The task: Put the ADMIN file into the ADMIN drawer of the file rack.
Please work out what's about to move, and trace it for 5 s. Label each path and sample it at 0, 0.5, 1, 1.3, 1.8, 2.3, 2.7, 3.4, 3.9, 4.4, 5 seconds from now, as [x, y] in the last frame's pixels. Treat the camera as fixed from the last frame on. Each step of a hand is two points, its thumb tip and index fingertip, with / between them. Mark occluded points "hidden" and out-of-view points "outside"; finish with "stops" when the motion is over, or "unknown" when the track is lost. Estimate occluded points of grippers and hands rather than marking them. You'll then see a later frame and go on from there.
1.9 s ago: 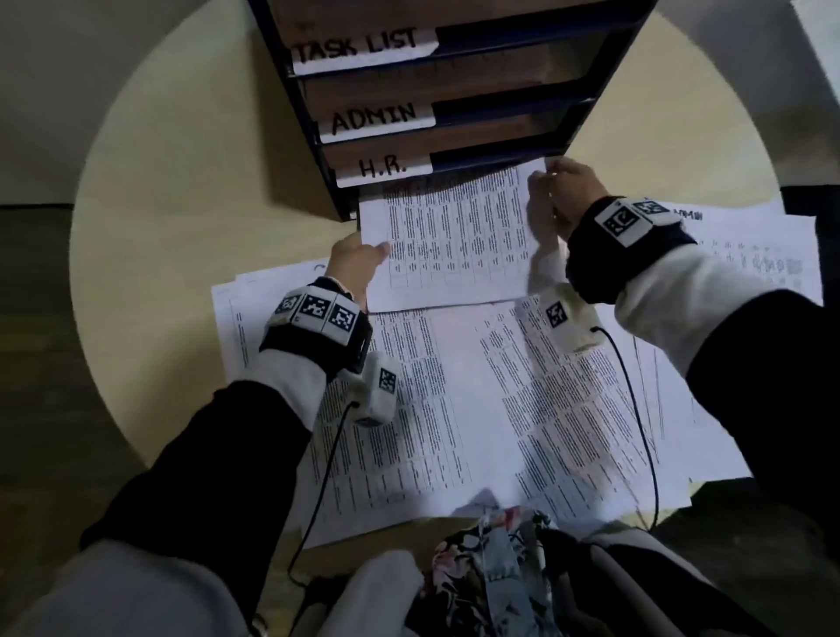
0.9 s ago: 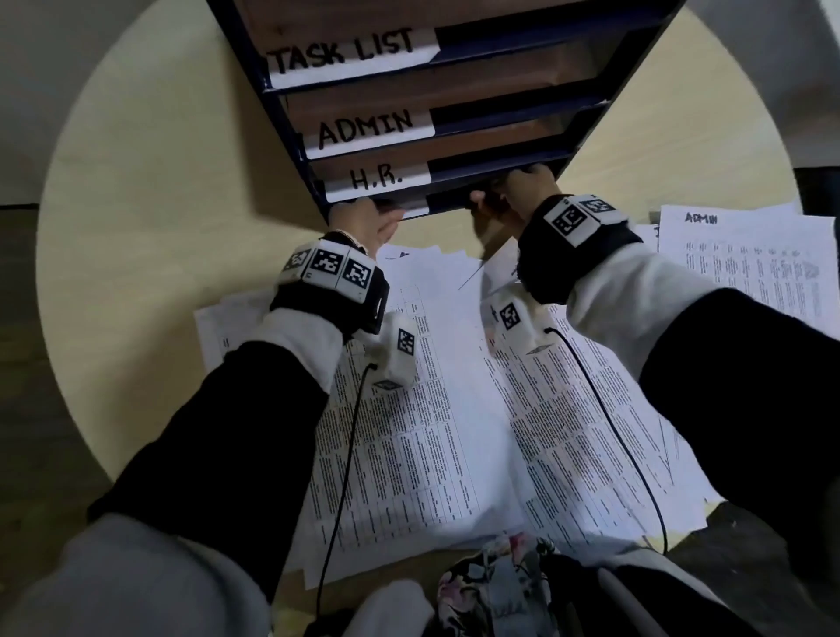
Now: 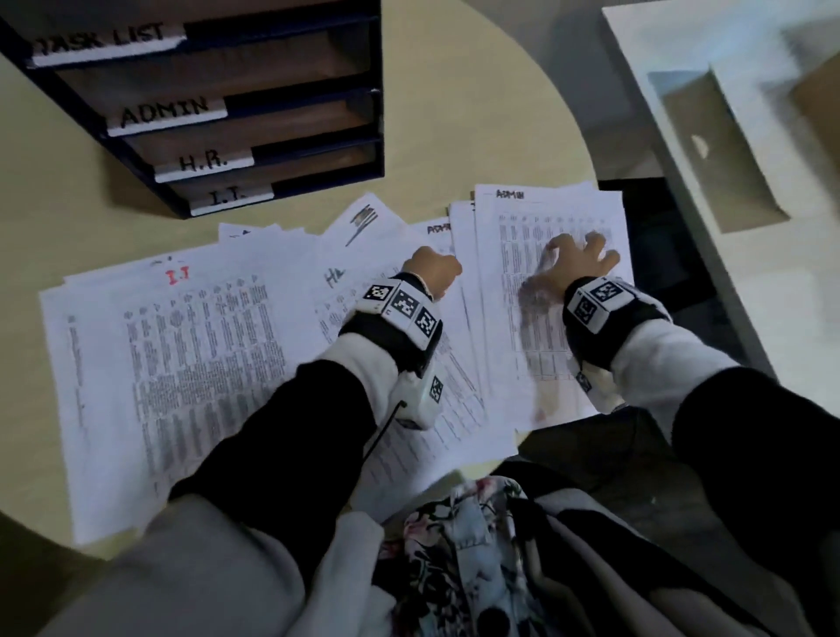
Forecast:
ADMIN printed file: [545, 302] [548, 298] [473, 281] [430, 306] [415, 346] [396, 345] [393, 341] [390, 367] [357, 306] [241, 108] [294, 240]
I.T. file with black heading: [463, 250] [463, 250] [379, 207] [318, 223] [369, 207] [366, 335] stops
left hand: [458, 266]/[458, 269] [492, 270]/[484, 257] [388, 261]/[386, 244] [325, 268]/[330, 258] [303, 271]/[316, 268] [285, 269]/[292, 224] [297, 256]/[307, 250] [318, 291]/[318, 274] [279, 239]/[269, 220] [71, 19]/outside [202, 212]/[207, 201]
right hand: [530, 286]/[549, 256] [516, 281]/[545, 246] [538, 231]/[554, 212] [505, 268]/[494, 250] [478, 266]/[469, 257] [459, 271]/[453, 245] [463, 271]/[460, 242] unknown

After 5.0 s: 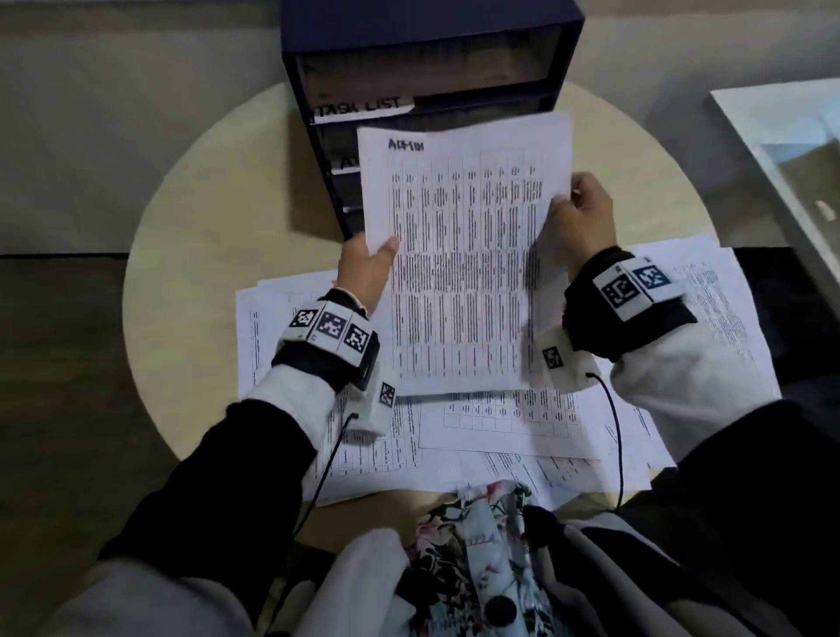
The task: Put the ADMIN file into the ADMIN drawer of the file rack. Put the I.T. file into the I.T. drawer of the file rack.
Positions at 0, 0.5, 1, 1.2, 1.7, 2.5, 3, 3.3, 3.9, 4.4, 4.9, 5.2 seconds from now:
ADMIN printed file: [466, 260] [438, 210] [424, 131] hidden hidden hidden hidden hidden hidden hidden hidden hidden
I.T. file with black heading: [499, 420] [499, 420] [499, 420] [499, 420] [499, 420] [509, 336] [518, 350] [513, 378] [496, 414] [455, 410] [430, 388] [466, 360]
I.T. file with red heading: [367, 447] [367, 447] [367, 447] [367, 447] [367, 447] [367, 447] [367, 447] [367, 447] [378, 381] [348, 404] [326, 358] [370, 322]
left hand: [393, 233]/[390, 227] [356, 172]/[368, 180] [333, 135]/[362, 146] [368, 161]/[375, 171] [390, 173]/[372, 153] [458, 258]/[433, 235] [460, 270]/[458, 279] [440, 241]/[434, 265] [401, 321]/[364, 261] [387, 267]/[372, 280] [385, 246]/[382, 251] [363, 269]/[356, 273]
right hand: [558, 202]/[549, 192] [526, 268]/[518, 250] [507, 138]/[519, 108] [494, 126]/[494, 113] [475, 125]/[492, 141] [543, 302]/[553, 294] [521, 295]/[524, 240] [520, 293]/[520, 288] [488, 327]/[483, 325] [426, 327]/[425, 313] [436, 290]/[442, 292] [507, 271]/[508, 270]

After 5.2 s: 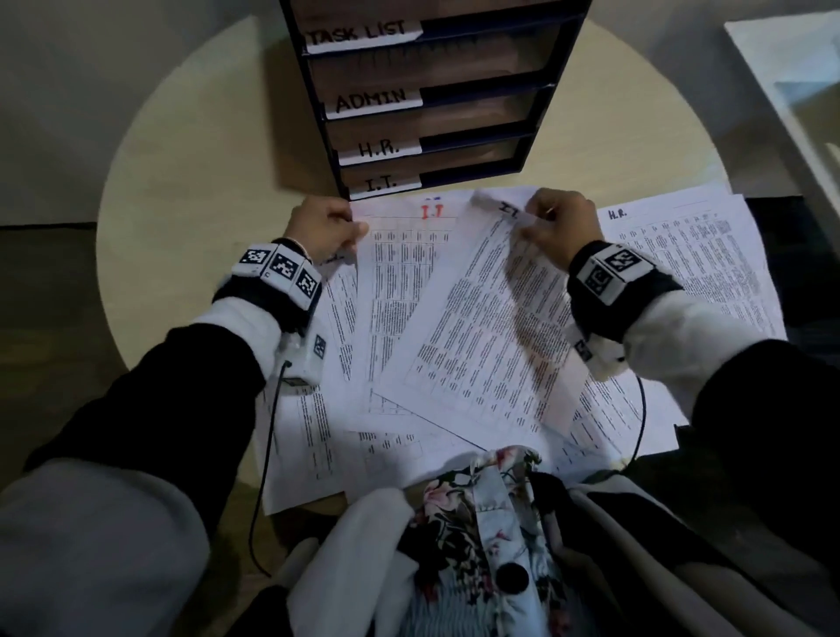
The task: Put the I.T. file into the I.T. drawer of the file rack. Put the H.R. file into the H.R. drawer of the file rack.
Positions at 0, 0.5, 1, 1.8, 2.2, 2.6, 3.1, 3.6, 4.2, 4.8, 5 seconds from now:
I.T. file with black heading: [486, 322] [469, 333] [471, 242] [519, 166] [527, 132] [471, 274] [454, 227] [442, 171] hidden hidden hidden
I.T. file with red heading: [400, 282] [440, 205] hidden hidden hidden hidden hidden hidden hidden hidden hidden
H.R. printed file: [551, 381] [551, 381] [551, 381] [551, 381] [551, 381] [551, 381] [551, 381] [551, 381] [551, 381] [551, 381] [536, 354]
left hand: [366, 228]/[359, 233] [399, 210]/[397, 220] [446, 164]/[440, 157] [449, 64]/[379, 60] [405, 78]/[379, 64] [389, 235]/[386, 234] [362, 175]/[360, 187] [374, 191]/[362, 191] [378, 192]/[384, 187] [448, 268]/[440, 265] [443, 292]/[438, 287]
right hand: [522, 225]/[523, 224] [474, 244]/[471, 230] [483, 119]/[520, 79] [575, 100]/[598, 65] [601, 70]/[605, 58] [533, 234]/[530, 217] [523, 253]/[516, 243] [499, 177]/[493, 168] [485, 168]/[475, 164] [548, 226]/[538, 218] [546, 266]/[546, 251]

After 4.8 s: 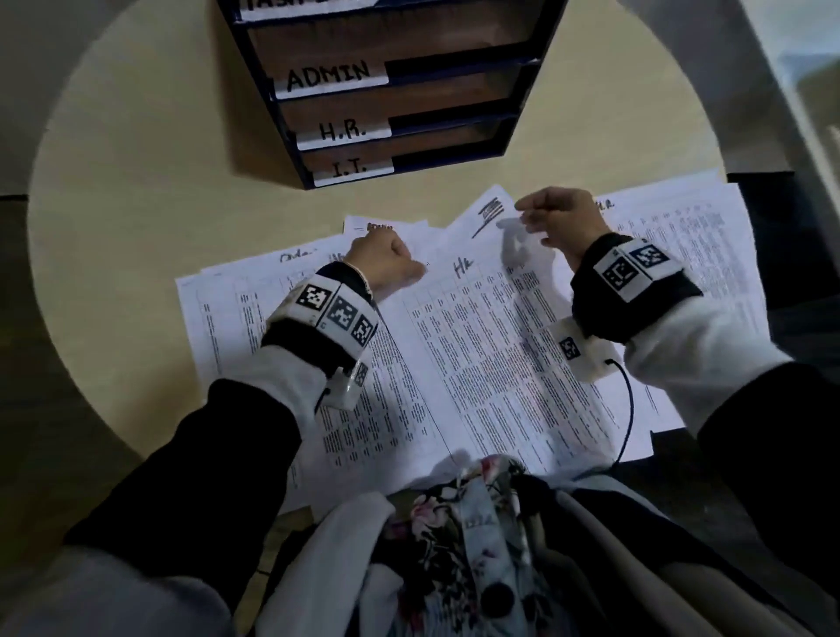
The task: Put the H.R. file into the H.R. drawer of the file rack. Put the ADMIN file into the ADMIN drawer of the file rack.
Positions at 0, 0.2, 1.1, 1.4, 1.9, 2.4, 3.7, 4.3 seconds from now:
H.R. printed file: [505, 361] [508, 364] [476, 136] [523, 110] [489, 218] [435, 257] [403, 102] hidden
left hand: [420, 267]/[411, 266] [415, 293]/[410, 286] [384, 68]/[355, 62] outside/[365, 6] [378, 111]/[375, 103] [341, 199]/[329, 196] [332, 130]/[335, 125] [344, 123]/[365, 118]
right hand: [529, 221]/[518, 213] [527, 263]/[528, 246] [566, 145]/[561, 126] [606, 81]/[613, 46] [607, 116]/[609, 98] [522, 235]/[525, 229] [488, 113]/[491, 98] [491, 109]/[493, 99]

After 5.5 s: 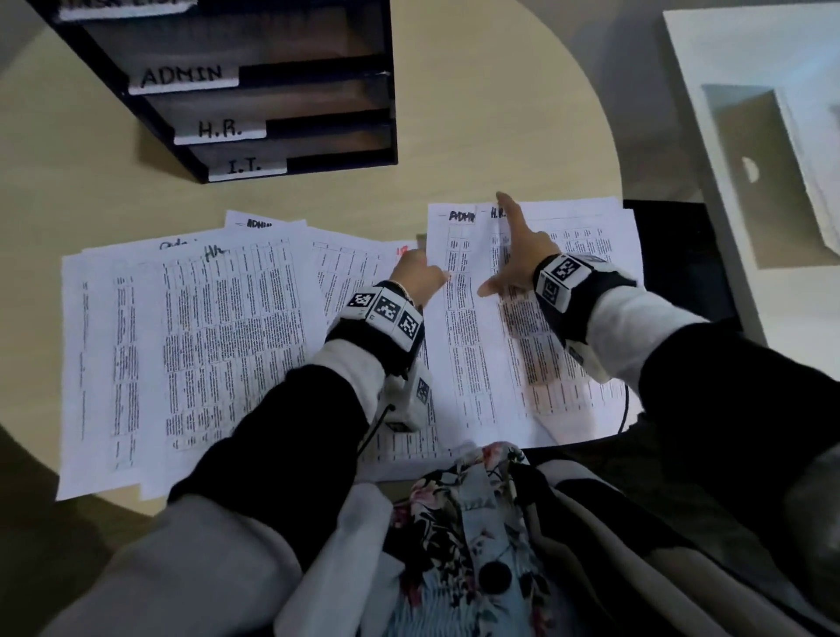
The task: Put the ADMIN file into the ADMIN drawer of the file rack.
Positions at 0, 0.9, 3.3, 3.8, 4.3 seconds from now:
H.R. file with black heading: [551, 322] [435, 328] hidden hidden hidden
ADMIN printed file: [459, 315] [337, 303] [331, 321] [326, 330] [320, 356]
left hand: [447, 277]/[439, 276] [288, 236]/[299, 220] [216, 126]/[216, 133] [277, 237]/[280, 224] [237, 244]/[247, 237]
right hand: [476, 294]/[500, 194] [387, 216]/[395, 209] [350, 106]/[335, 93] [336, 244]/[345, 220] [345, 261]/[352, 238]

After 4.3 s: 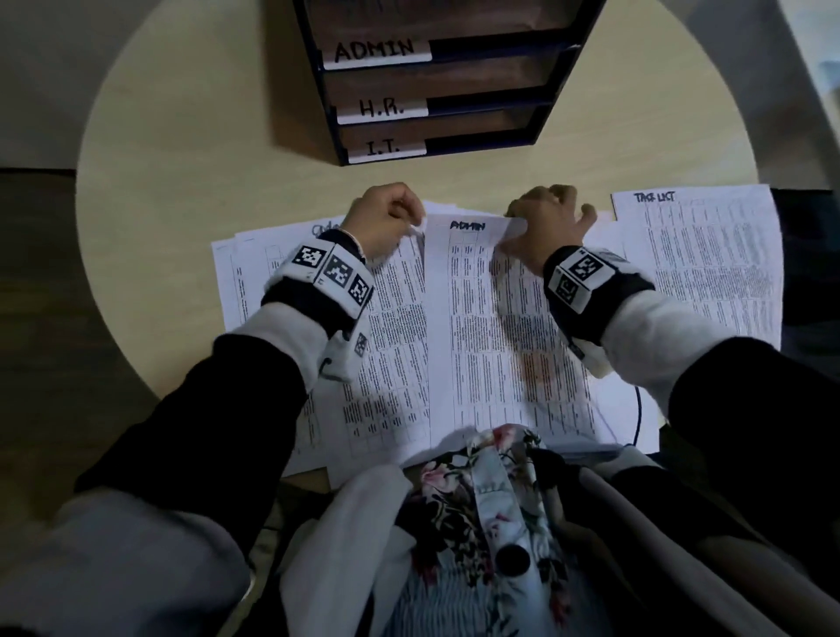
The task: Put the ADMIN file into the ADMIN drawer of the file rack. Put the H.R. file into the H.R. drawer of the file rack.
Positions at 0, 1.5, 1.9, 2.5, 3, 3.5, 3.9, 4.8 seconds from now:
ADMIN printed file: [505, 335] [462, 190] [446, 135] [444, 15] hidden hidden hidden hidden
H.R. file with green heading: [383, 361] [383, 361] [383, 361] [383, 361] [383, 361] [383, 361] [464, 349] [464, 375]
ADMIN printed sheet: hidden hidden hidden [440, 213] [440, 213] [440, 213] [440, 213] [455, 237]
left hand: [403, 226]/[423, 217] [387, 143]/[391, 136] [354, 60]/[351, 75] [351, 82]/[379, 68] [391, 67]/[369, 46] [405, 171]/[384, 105] [421, 277]/[394, 225] [413, 229]/[373, 209]
right hand: [504, 241]/[506, 218] [528, 92]/[588, 51] [540, 186]/[561, 192] [545, 51]/[552, 12] [536, 15]/[531, 15] [517, 130]/[520, 89] [485, 289]/[488, 247] [492, 281]/[493, 273]

